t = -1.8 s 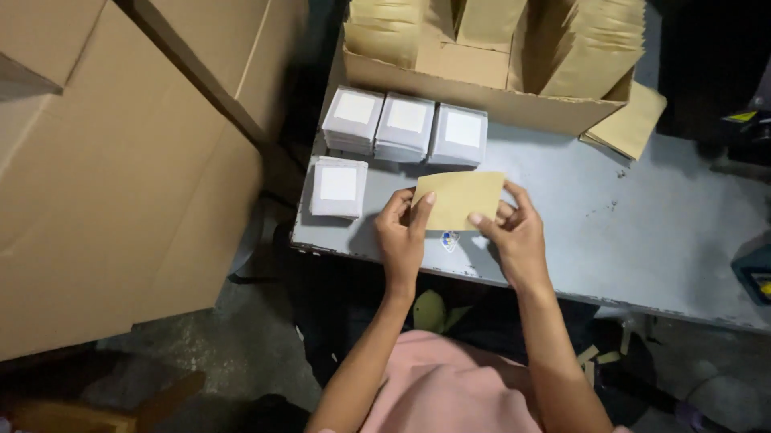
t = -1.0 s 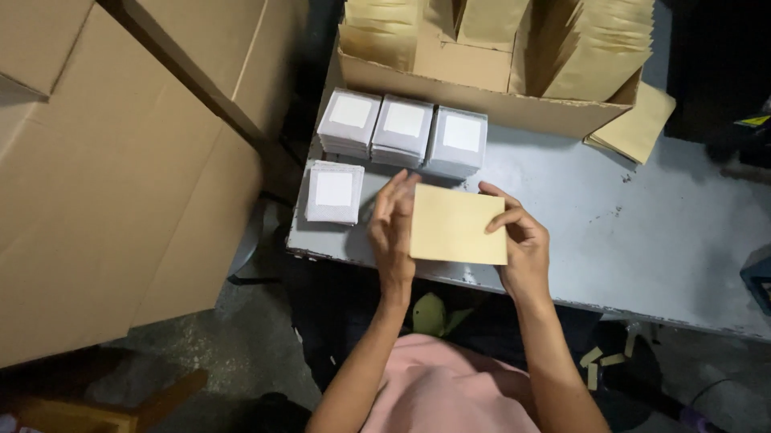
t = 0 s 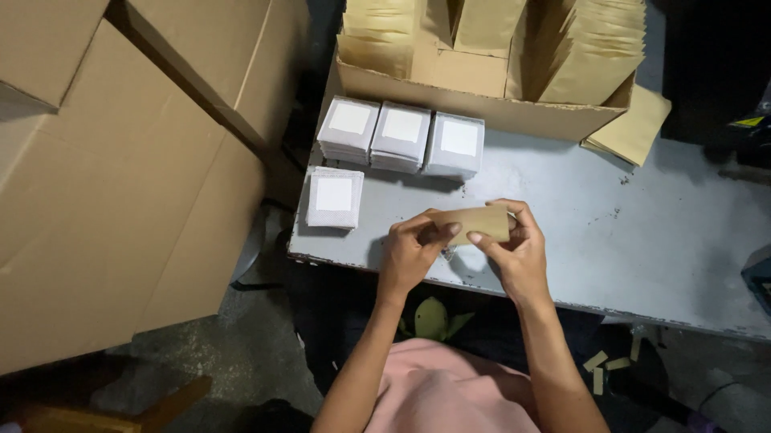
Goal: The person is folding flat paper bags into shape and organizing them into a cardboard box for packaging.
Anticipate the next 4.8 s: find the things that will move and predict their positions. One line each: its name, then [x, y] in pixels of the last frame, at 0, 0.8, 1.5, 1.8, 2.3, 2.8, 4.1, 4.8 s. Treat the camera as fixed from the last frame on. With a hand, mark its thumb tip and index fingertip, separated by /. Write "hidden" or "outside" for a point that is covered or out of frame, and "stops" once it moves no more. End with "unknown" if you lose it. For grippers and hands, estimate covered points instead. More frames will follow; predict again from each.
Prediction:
tan kraft paper bag: [470, 225] [462, 209] [455, 210] [452, 212] [453, 215] [456, 210] [461, 221] [494, 218]
left hand: [461, 226]/[455, 223] [420, 205]/[419, 203] [413, 201]/[409, 194] [414, 202]/[409, 194] [415, 202]/[409, 197] [416, 207]/[412, 205] [409, 206]/[414, 206] [436, 218]/[427, 202]
right hand: [475, 230]/[495, 211] [495, 215]/[504, 211] [490, 217]/[510, 211] [486, 221]/[500, 206] [482, 224]/[497, 206] [490, 220]/[489, 218] [502, 220]/[489, 210] [538, 226]/[520, 219]

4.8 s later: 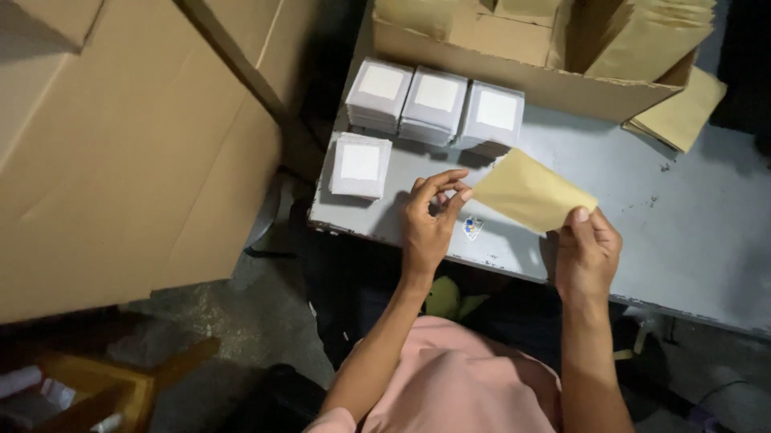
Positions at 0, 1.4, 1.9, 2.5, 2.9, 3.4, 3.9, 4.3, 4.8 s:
tan kraft paper bag: [531, 195] [244, 184] [282, 171] [393, 158] [395, 159] [409, 164] [435, 171] [517, 177] [506, 184]
white filter sachet: [360, 165] [353, 160] [438, 148] [513, 190] [476, 182] hidden hidden hidden hidden
left hand: [472, 190]/[464, 172] [248, 188]/[197, 178] [291, 177]/[236, 161] [395, 159]/[353, 138] [411, 164]/[349, 139] [423, 169]/[357, 145] [429, 169]/[397, 155] [478, 195]/[468, 180] [477, 214]/[469, 196]
right hand: [581, 206]/[560, 197] [336, 198]/[321, 169] [449, 153]/[437, 151] [494, 187]/[524, 191] [475, 181]/[485, 182] [468, 187]/[473, 179] [459, 199]/[506, 163] [546, 177]/[555, 179] [489, 219]/[506, 187]

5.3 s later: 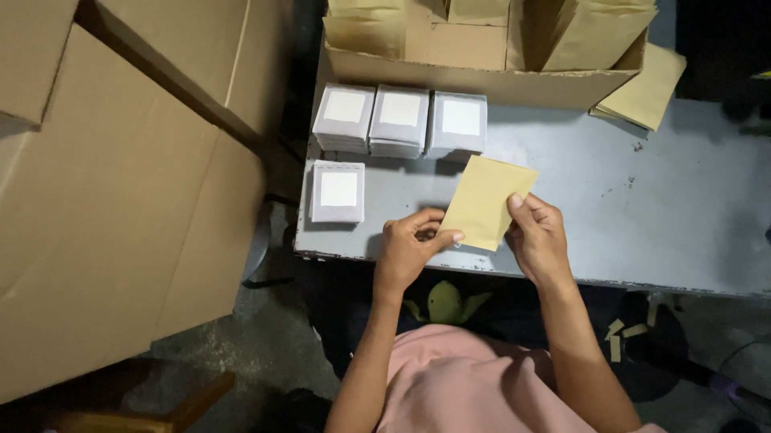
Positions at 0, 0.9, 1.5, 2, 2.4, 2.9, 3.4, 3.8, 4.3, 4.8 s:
tan kraft paper bag: [488, 202] [461, 220] [486, 173] outside outside stops
tan kraft paper bag: [647, 89] [647, 89] [647, 89] [647, 89] [647, 89] [647, 89] [647, 89] [647, 89] [647, 89] [652, 73]
left hand: [462, 235]/[452, 221] [457, 211]/[450, 215] [514, 146]/[509, 139] outside outside outside outside [511, 95]/[517, 89] [464, 196]/[467, 187] [466, 198]/[469, 193]
right hand: [509, 194]/[493, 187] [493, 210]/[485, 213] [554, 166]/[566, 149] outside outside outside outside outside [628, 117]/[633, 82] [632, 121]/[630, 101]

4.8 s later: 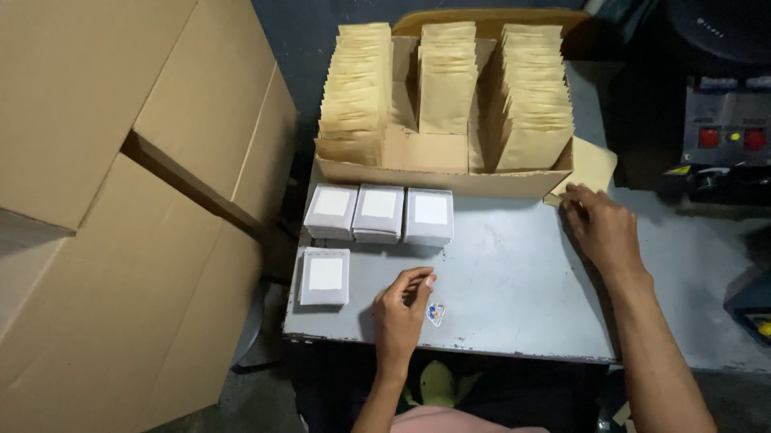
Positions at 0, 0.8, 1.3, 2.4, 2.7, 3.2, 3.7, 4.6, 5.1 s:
tan kraft paper bag: [588, 168] [526, 230] [430, 270] [446, 309] [440, 316] [424, 303] [436, 287] stops
left hand: [430, 279]/[433, 275] [419, 280]/[413, 258] [402, 273]/[403, 269] [422, 295]/[391, 252] [414, 288]/[394, 261] [416, 290]/[402, 272] [411, 286]/[398, 274] [405, 280]/[398, 275] [407, 280]/[400, 277]
right hand: [571, 209]/[567, 193] [568, 241]/[581, 235] [453, 274]/[459, 257] [474, 276]/[472, 287] [468, 285]/[462, 260] [439, 309]/[438, 288] [474, 285]/[477, 284] [477, 283]/[496, 271] [474, 282]/[481, 269]

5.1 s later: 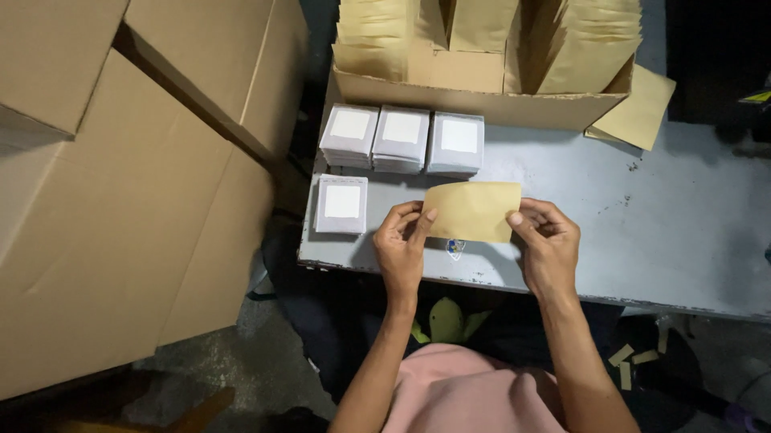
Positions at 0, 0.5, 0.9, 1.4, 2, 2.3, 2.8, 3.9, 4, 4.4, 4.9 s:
tan kraft paper bag: [472, 210] [481, 213] [483, 208] [483, 219] [489, 219] [504, 216] [486, 228] [442, 242] [437, 243] [417, 234] [243, 250]
left hand: [435, 209]/[427, 206] [441, 214]/[434, 208] [439, 215]/[432, 210] [431, 211]/[431, 208] [439, 211]/[442, 209] [451, 223]/[451, 218] [447, 223]/[446, 210] [467, 256]/[393, 187] [461, 254]/[385, 185] [445, 258]/[360, 191] [244, 252]/[188, 247]
right hand: [505, 216]/[515, 202] [514, 211]/[522, 213] [511, 218]/[516, 215] [511, 228]/[507, 229] [531, 221]/[514, 231] [548, 216]/[529, 227] [530, 222]/[517, 234] [471, 279]/[461, 258] [469, 280]/[457, 257] [445, 269]/[435, 247] [333, 250]/[323, 220]

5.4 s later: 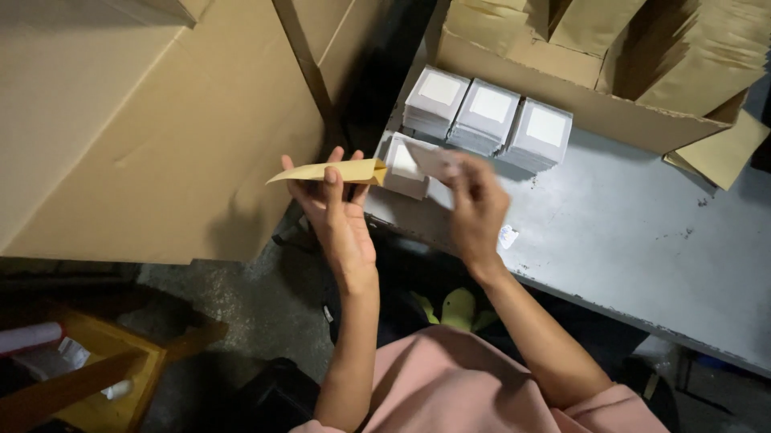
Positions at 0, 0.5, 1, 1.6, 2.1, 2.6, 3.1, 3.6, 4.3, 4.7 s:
tan kraft paper bag: [331, 172] [403, 162] [417, 166] [436, 170] [455, 179] [526, 190] [560, 204] [573, 196] [697, 54] [645, 7]
white filter sachet: [432, 162] [502, 180] [481, 188] hidden hidden hidden hidden hidden hidden hidden
left hand: [327, 168]/[281, 159] [394, 150]/[361, 144] [427, 160]/[368, 142] [450, 168]/[387, 148] [464, 171]/[403, 153] [492, 183]/[481, 170] [534, 212]/[525, 206] [556, 179]/[549, 177] [679, 16]/[673, 18] outside
right hand: [451, 170]/[450, 157] [502, 187]/[529, 181] [485, 189]/[499, 192] [489, 193]/[489, 182] [504, 202]/[523, 170] [539, 200]/[554, 199] [585, 194]/[586, 187] [567, 225]/[577, 188] [739, 44]/outside outside

